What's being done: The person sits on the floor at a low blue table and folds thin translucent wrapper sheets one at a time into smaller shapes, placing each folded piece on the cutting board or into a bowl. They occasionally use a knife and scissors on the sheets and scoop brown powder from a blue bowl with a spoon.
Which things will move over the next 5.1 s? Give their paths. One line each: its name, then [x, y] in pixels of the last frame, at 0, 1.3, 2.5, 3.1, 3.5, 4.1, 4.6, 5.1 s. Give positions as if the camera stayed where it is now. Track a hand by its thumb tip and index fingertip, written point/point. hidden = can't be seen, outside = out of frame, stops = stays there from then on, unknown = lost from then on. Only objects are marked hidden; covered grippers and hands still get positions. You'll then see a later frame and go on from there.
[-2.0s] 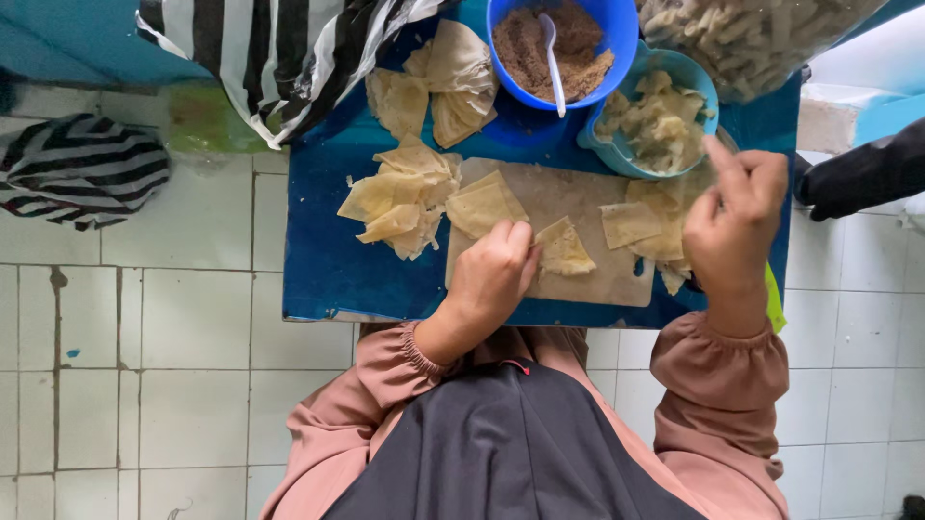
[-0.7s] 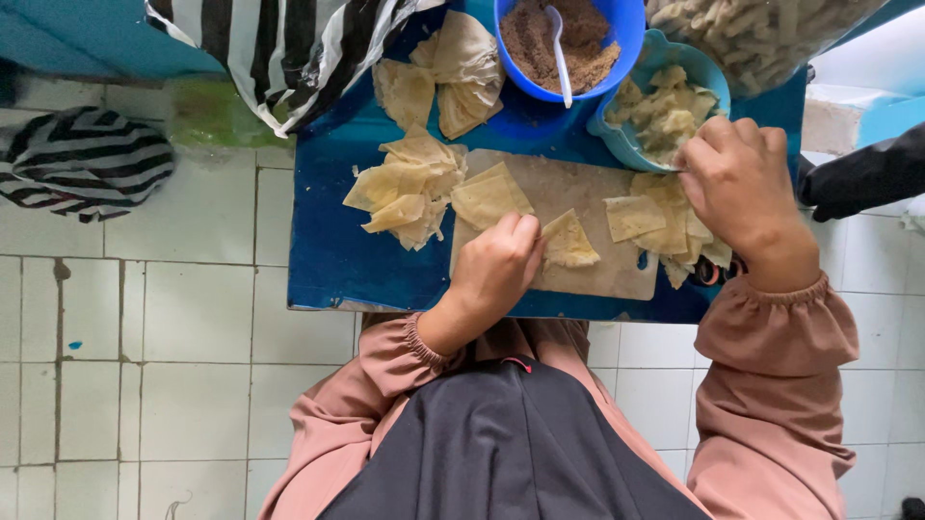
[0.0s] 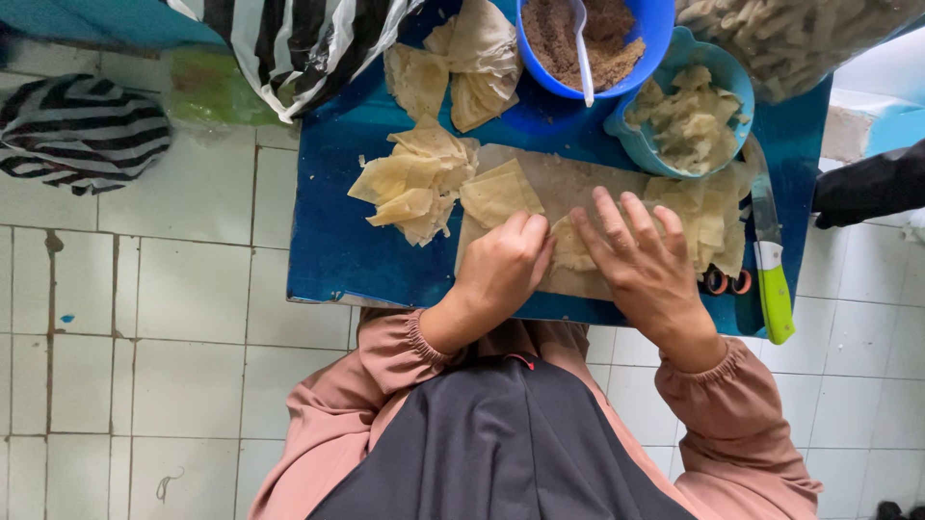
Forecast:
white plastic spoon: [582, 51] [612, 16] [644, 213] [604, 298] [610, 242] [535, 151] stops
triangular wrapper sheet: [571, 246] [571, 246] [571, 246] [571, 246] [571, 246] [551, 242] [545, 239] [545, 236]
left hand: [553, 239]/[540, 237] [539, 261]/[523, 255] [537, 286]/[526, 283] [545, 307]/[539, 304] [546, 319]/[542, 316] [523, 316]/[531, 312] [520, 315]/[524, 308] [512, 333]/[526, 322]
right hand: [612, 245]/[581, 211] outside [746, 248]/[715, 243] [633, 369]/[637, 367] [631, 360]/[637, 352] [558, 309]/[578, 315] [544, 300]/[550, 299] [542, 328]/[542, 319]

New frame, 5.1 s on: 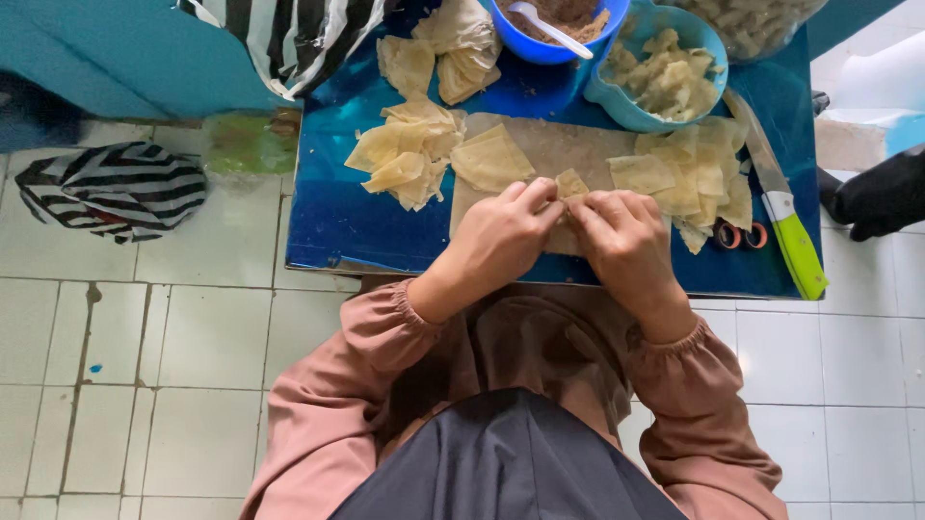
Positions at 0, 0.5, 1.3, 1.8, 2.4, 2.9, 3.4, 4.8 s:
left hand: [542, 228]/[557, 209] [566, 198]/[562, 190] [556, 171]/[545, 164] [551, 199]/[554, 191] [558, 199]/[556, 177] [548, 196]/[553, 189] [539, 207]/[553, 174] [456, 93]/[433, 41]
right hand: [577, 224]/[575, 207] [579, 201]/[589, 206] [573, 193]/[578, 188] [569, 204]/[577, 197] [571, 207]/[575, 197] [572, 202]/[578, 194] [572, 200]/[574, 182] outside

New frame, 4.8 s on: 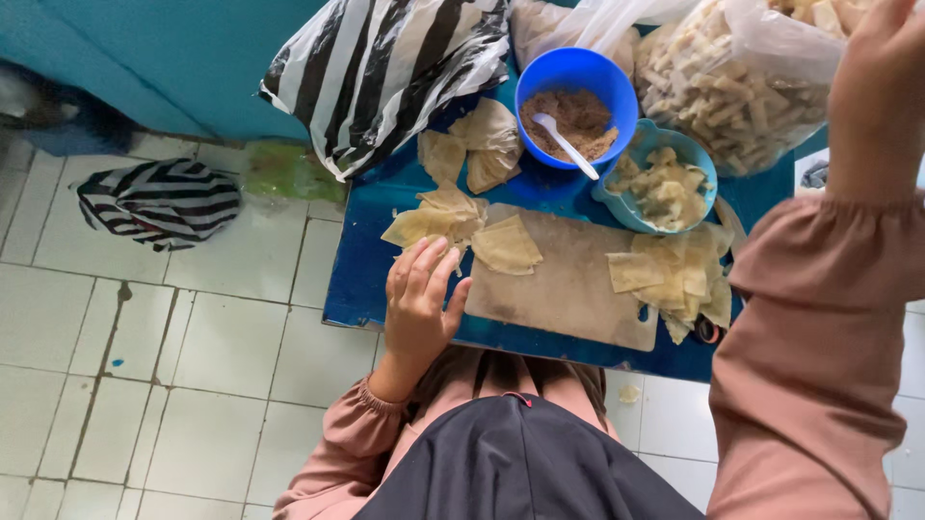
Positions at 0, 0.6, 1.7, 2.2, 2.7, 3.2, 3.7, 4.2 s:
triangular wrapper sheet: [634, 272] [621, 269] [587, 285] [569, 281] stops
pale translucent wrapper sheet: hidden hidden hidden [656, 281] [656, 281] [639, 274] [625, 301] [601, 326]
small wrapper scrap: hidden hidden hidden [708, 260] [691, 283] hidden hidden hidden
left hand: [467, 282]/[454, 253] [506, 286]/[499, 275] [577, 266]/[583, 250] [614, 272]/[623, 250] [594, 297]/[600, 278] [581, 286]/[588, 274] [596, 304]/[604, 274] [585, 323]/[593, 317]
right hand: [834, 22]/[841, 25] [623, 265]/[628, 262] [646, 262]/[657, 254] [735, 269]/[720, 267] [703, 285]/[705, 291] [649, 282]/[660, 265] [637, 308]/[650, 289] [604, 335]/[617, 318]

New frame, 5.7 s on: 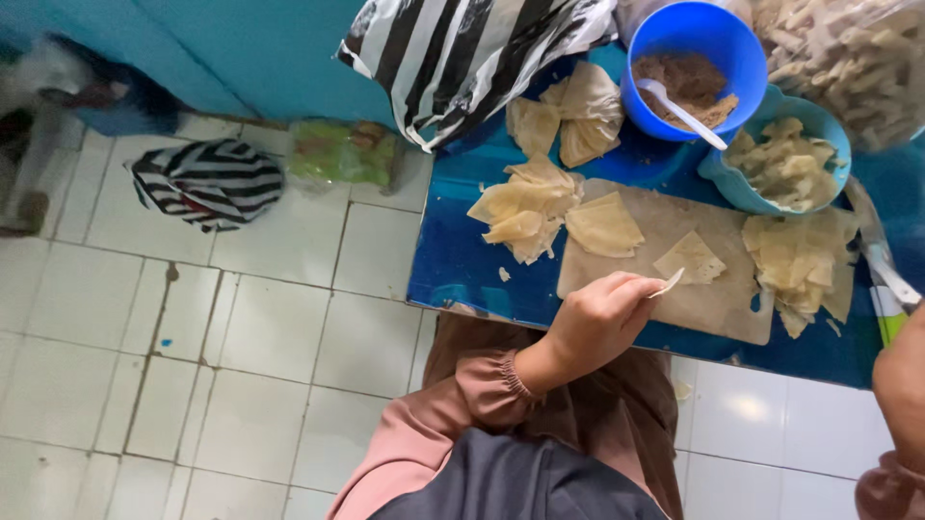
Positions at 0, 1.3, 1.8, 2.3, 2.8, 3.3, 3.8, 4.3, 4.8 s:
black scissors with orange rings: [889, 274] [743, 340] [727, 370] [683, 332] [673, 333] [662, 333] stops
pale translucent wrapper sheet: [666, 285] [662, 310] [646, 341] [630, 302] [620, 300] [613, 299] [614, 292] stops
left hand: [654, 299]/[659, 287] [634, 302]/[640, 301] [617, 321]/[622, 322] [598, 295]/[600, 256] [592, 293]/[602, 270] [583, 285]/[600, 275] [584, 278]/[599, 267] stops
right hand: [854, 331]/[875, 323] [739, 376]/[749, 327] [717, 395]/[729, 358] [678, 363]/[697, 331] [670, 366]/[689, 335] stops

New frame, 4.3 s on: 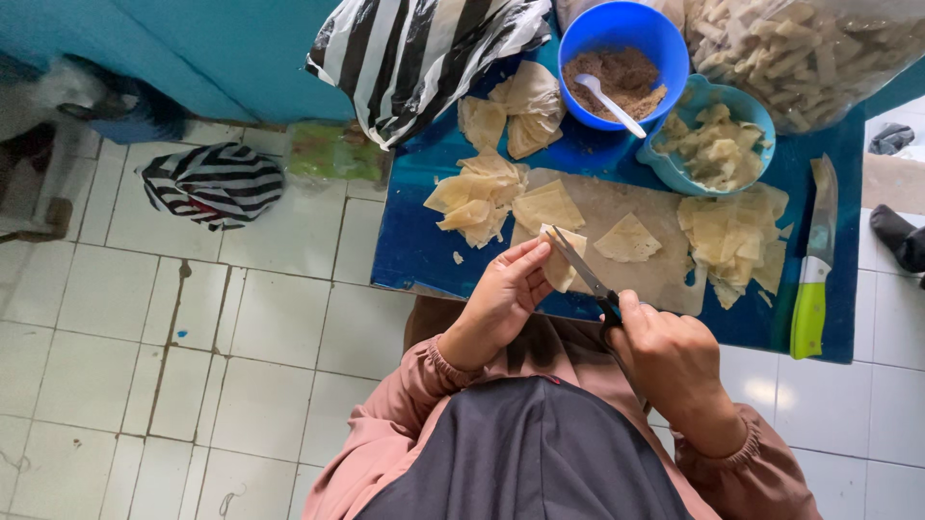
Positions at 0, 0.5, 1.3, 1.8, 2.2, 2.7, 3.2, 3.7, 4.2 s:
black scissors with orange rings: [597, 287] [598, 287] [599, 287] [593, 290] [594, 295] [606, 306] [763, 298] [773, 262] [773, 282]
pale translucent wrapper sheet: [561, 257] [560, 255] [558, 244] [556, 248] [559, 253] [559, 268] [531, 272] [527, 266] [515, 267]
left hand: [541, 248]/[555, 239] [542, 249]/[552, 238] [543, 249]/[549, 235] [543, 251]/[548, 237] [546, 258]/[552, 243] [546, 254]/[555, 247] [526, 263]/[524, 251] [523, 271]/[521, 244] [503, 269]/[501, 251]

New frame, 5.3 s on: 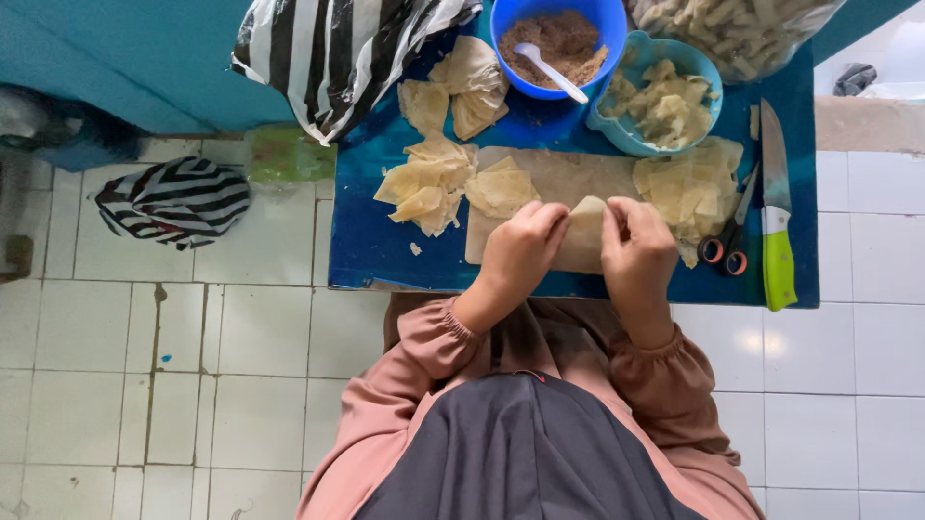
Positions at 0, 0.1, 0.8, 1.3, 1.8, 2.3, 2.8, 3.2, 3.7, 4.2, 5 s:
white plastic spoon: [551, 72] [551, 72] [551, 72] [551, 72] [551, 72] [551, 72] [551, 72] [551, 72] [551, 72] [551, 72] [556, 38]
fan-shaped wrapper sheet: [502, 189] [502, 189] [498, 187] [542, 238] [582, 263] [602, 217] [609, 211] [601, 221] [593, 228] [602, 221] [598, 213]
left hand: [566, 220]/[564, 214] [577, 210]/[570, 205] [490, 202]/[480, 189] [540, 230]/[556, 224] [565, 262]/[561, 260] [580, 211]/[563, 196] [583, 204]/[576, 183] [570, 202]/[566, 173] [578, 214]/[564, 202] [584, 211]/[576, 205] [575, 208]/[569, 200]
right hand: [606, 212]/[607, 206] [607, 205]/[613, 202] [514, 184]/[519, 180] [568, 233]/[567, 219] [604, 255]/[608, 245] [666, 189]/[673, 170] [642, 145]/[651, 132] [641, 195]/[626, 171] [616, 216]/[589, 187] [674, 181]/[662, 136] [550, 42]/[548, 29]

